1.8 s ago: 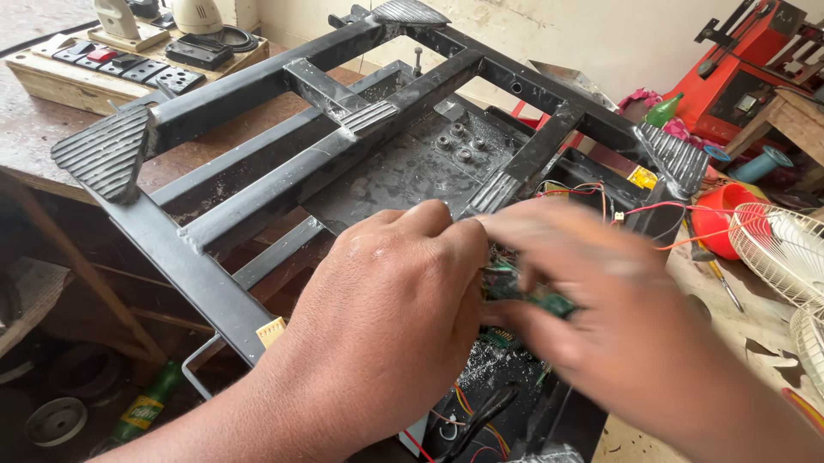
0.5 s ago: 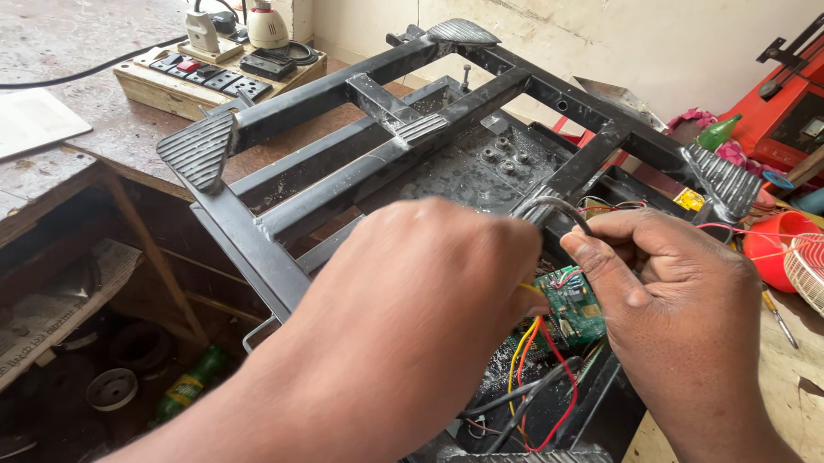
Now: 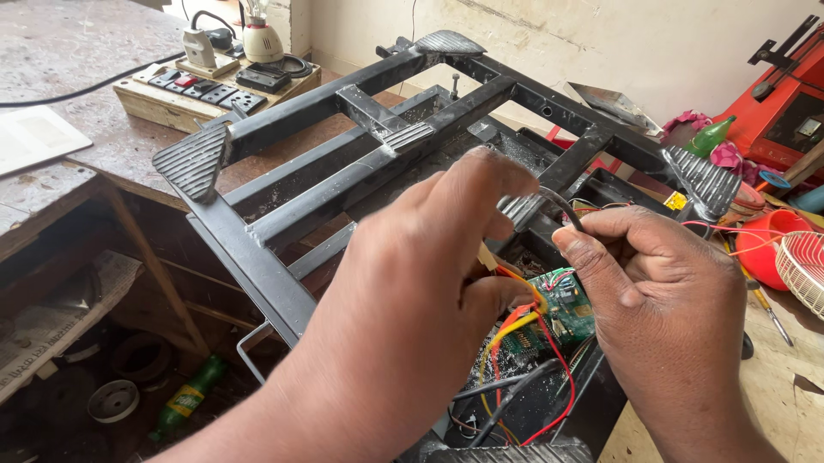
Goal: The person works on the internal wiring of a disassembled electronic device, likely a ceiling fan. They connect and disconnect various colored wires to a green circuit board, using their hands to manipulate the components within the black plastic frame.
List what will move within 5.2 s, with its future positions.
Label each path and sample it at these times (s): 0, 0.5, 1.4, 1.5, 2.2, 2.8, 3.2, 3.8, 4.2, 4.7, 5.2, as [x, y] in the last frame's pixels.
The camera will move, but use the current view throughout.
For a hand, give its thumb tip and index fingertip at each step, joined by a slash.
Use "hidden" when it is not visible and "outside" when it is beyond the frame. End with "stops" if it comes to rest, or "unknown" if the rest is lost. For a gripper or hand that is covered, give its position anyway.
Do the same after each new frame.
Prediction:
green circuit board: [556, 311] [583, 309] [595, 339] [606, 344] [592, 361] [582, 374] [582, 374] [582, 374] [578, 337] [597, 320] [568, 309]
colored wire bundle with white connector: [518, 328] [569, 398] [516, 369] [543, 389] [553, 393] [582, 307] [591, 329] [515, 329] [476, 346] [466, 341] [445, 335]
thick dark grey cable: [554, 198] [540, 191] [692, 220] [728, 214] [633, 300] [610, 310] [611, 298] [674, 318] [799, 298] [653, 208] [545, 264]
left hand: [521, 285]/[522, 179] [506, 352]/[517, 318] [539, 327]/[501, 241] [575, 346]/[546, 221] [581, 326]/[574, 260] [528, 362]/[503, 365] [538, 358]/[495, 377] [517, 293]/[483, 306] [466, 306]/[413, 336] [443, 327]/[414, 339] [425, 342]/[391, 336]
right hand: [568, 237]/[575, 232] [577, 233]/[585, 230] [654, 226]/[658, 212] [669, 228]/[663, 211] [563, 348]/[558, 334] [585, 327]/[589, 340] [599, 350]/[606, 351] [630, 322]/[674, 188] outside/[805, 164] [699, 171]/[632, 128] [548, 331]/[526, 289]

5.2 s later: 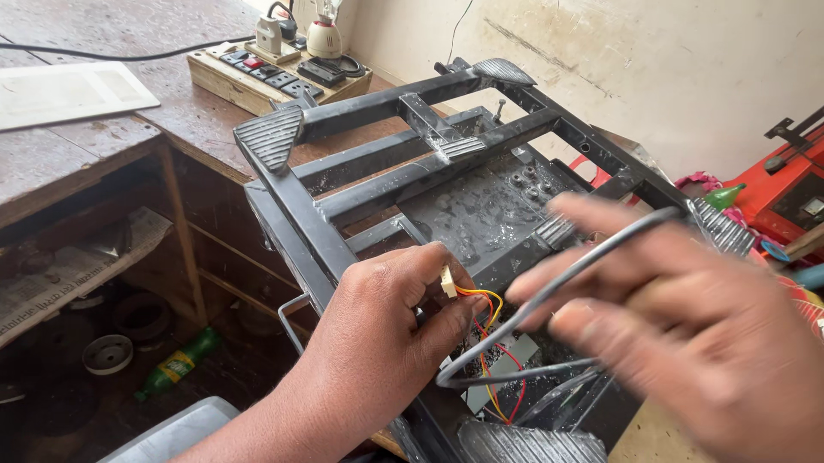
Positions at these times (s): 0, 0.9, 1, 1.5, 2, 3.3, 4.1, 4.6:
green circuit board: [591, 308] [557, 305] [566, 292] [536, 299] [552, 322] [534, 303] [577, 321] [567, 323]
colored wire bundle with white connector: [489, 309] [490, 315] [488, 317] [491, 318] [493, 320] [492, 326] [489, 322] [471, 301]
thick dark grey cable: [592, 257] [595, 247] [580, 226] [586, 259] [600, 282] [566, 234] [600, 288] [585, 270]
left hand: [471, 312]/[442, 303] [472, 312]/[445, 308] [476, 313]/[444, 307] [478, 315]/[444, 304] [467, 319]/[444, 307] [459, 323]/[453, 308] [453, 313]/[457, 294] [450, 286]/[448, 230]
right hand: [581, 316]/[563, 282] [555, 337]/[590, 339] [579, 317]/[608, 326] [542, 305]/[565, 306] [575, 304]/[565, 301] [557, 288]/[547, 281] [583, 293]/[596, 293] [569, 290]/[598, 294]

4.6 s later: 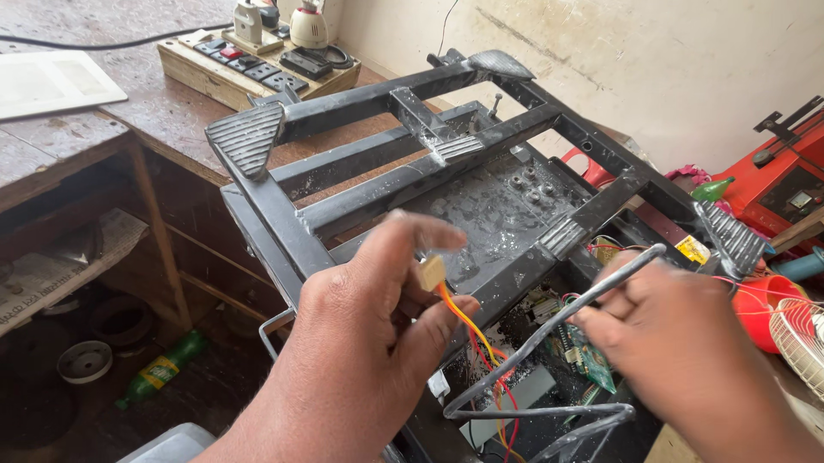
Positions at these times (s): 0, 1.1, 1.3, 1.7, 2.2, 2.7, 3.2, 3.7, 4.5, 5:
colored wire bundle with white connector: [476, 337] [693, 401] [701, 431] [609, 462] outside [667, 441] [652, 419] [652, 421] [657, 372] [616, 364]
thick dark grey cable: [599, 289] [525, 207] [506, 208] [632, 247] [741, 267] [661, 235] [689, 399] [589, 430] stops
left hand: [452, 319]/[448, 253] [456, 316]/[459, 277] [417, 288]/[426, 270] [506, 275]/[512, 255] [607, 289]/[606, 254] [538, 261]/[547, 230] [602, 341]/[611, 337] [449, 462]/[448, 426] outside outside
right hand: [581, 312]/[613, 316] [741, 397]/[735, 394] [764, 446]/[767, 448] outside/[690, 454] outside [614, 460]/[616, 456] [582, 437]/[609, 371] [548, 409]/[567, 403] [598, 347]/[603, 342] [606, 295]/[614, 285]

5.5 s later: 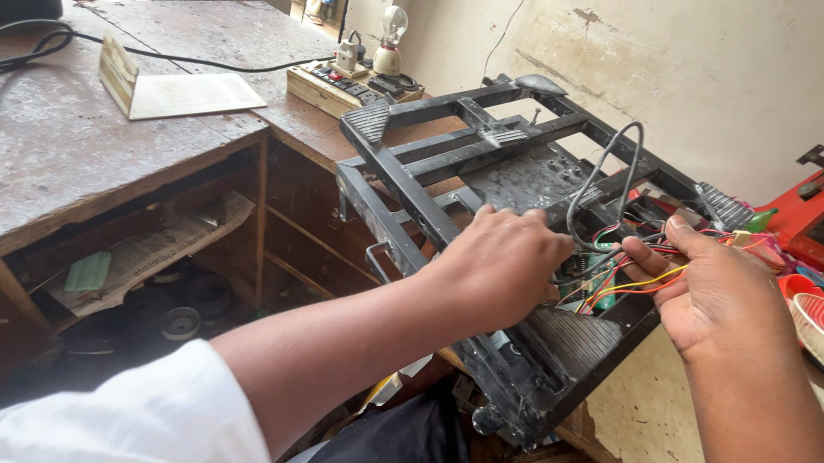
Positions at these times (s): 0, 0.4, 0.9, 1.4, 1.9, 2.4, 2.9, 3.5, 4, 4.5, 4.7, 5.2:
colored wire bundle with white connector: [657, 273] [668, 287] [671, 302] [665, 297] [663, 300] [664, 285] [623, 279] [587, 265] [581, 255] [584, 265] [571, 275] [626, 260]
thick dark grey cable: [615, 139] [584, 226] [589, 146] [575, 168] [565, 186] [555, 205] [596, 217] [606, 243] [616, 228] [594, 183] [596, 183] [586, 179]
left hand: [553, 300]/[561, 263] [544, 294]/[550, 270] [516, 284]/[538, 263] [528, 238]/[578, 203] [524, 204]/[561, 174] [523, 220]/[534, 209] [540, 218]/[582, 202] [539, 240]/[564, 214] [532, 240]/[553, 218] [519, 224]/[532, 192] [522, 223]/[538, 186] [513, 217]/[528, 188]
right hand: [676, 225]/[688, 223] [702, 229]/[699, 235] [705, 276]/[690, 281] [696, 284]/[670, 280] [659, 301]/[659, 264] [697, 278]/[731, 242] [682, 262]/[685, 252] [604, 243]/[601, 225] [619, 224]/[615, 216] [620, 258]/[623, 245] [606, 269]/[599, 242] [670, 237]/[664, 224]

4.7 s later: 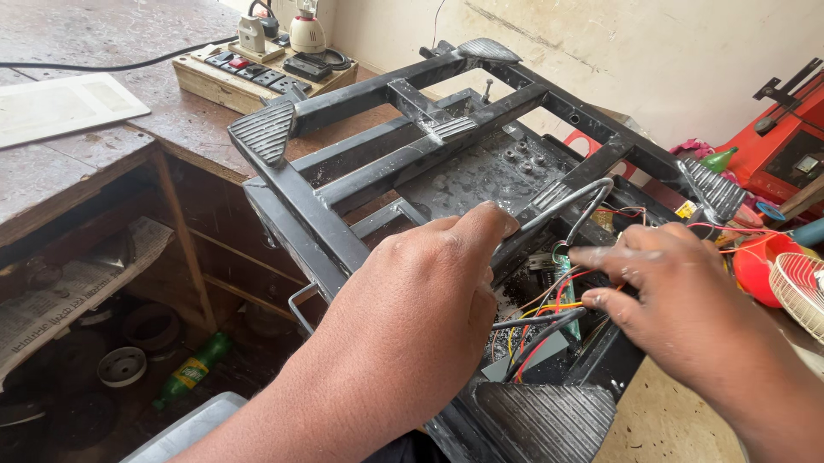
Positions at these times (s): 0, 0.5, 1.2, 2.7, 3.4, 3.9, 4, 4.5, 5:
green circuit board: [564, 291] [564, 291] [564, 291] [564, 291] [582, 275] [597, 280] stops
colored wire bundle with white connector: [551, 306] [620, 297] [635, 291] [540, 300] [639, 397] [595, 298] [584, 300] stops
thick dark grey cable: [573, 197] [561, 190] [565, 191] [555, 179] [582, 218] [502, 225] stops
left hand: [479, 294]/[497, 232] [465, 284]/[483, 231] [463, 286]/[486, 230] [552, 313]/[539, 279] [601, 404]/[632, 376] [575, 293]/[575, 300] [553, 302]/[551, 303] [564, 303]/[553, 308] [576, 313]/[550, 307]
right hand: [593, 297]/[580, 261] [675, 265]/[665, 248] [702, 293]/[682, 267] [620, 243]/[628, 209] [609, 241]/[608, 244] [615, 243]/[613, 238] stops

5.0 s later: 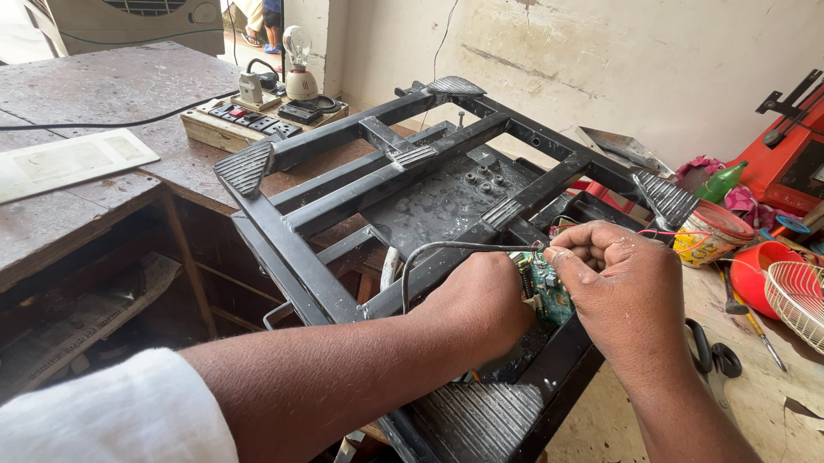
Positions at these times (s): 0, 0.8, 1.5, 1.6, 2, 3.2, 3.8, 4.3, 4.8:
green circuit board: [546, 288] [546, 289] [548, 287] [549, 286] [547, 287] [534, 284] [534, 285] [535, 285] [526, 268]
left hand: [523, 321]/[502, 317] [523, 318]/[503, 311] [497, 318]/[491, 319] [492, 315]/[489, 317] [469, 321]/[460, 320] [489, 326]/[492, 321] [492, 328]/[493, 315] [501, 318]/[506, 313] [503, 310]/[514, 314]
right hand: [553, 254]/[553, 250] [552, 252]/[552, 251] [553, 249]/[554, 249] [553, 249]/[553, 249] [553, 249]/[554, 249] [558, 269]/[548, 262] [564, 300]/[541, 274] [564, 290]/[553, 276] [567, 287]/[557, 284]

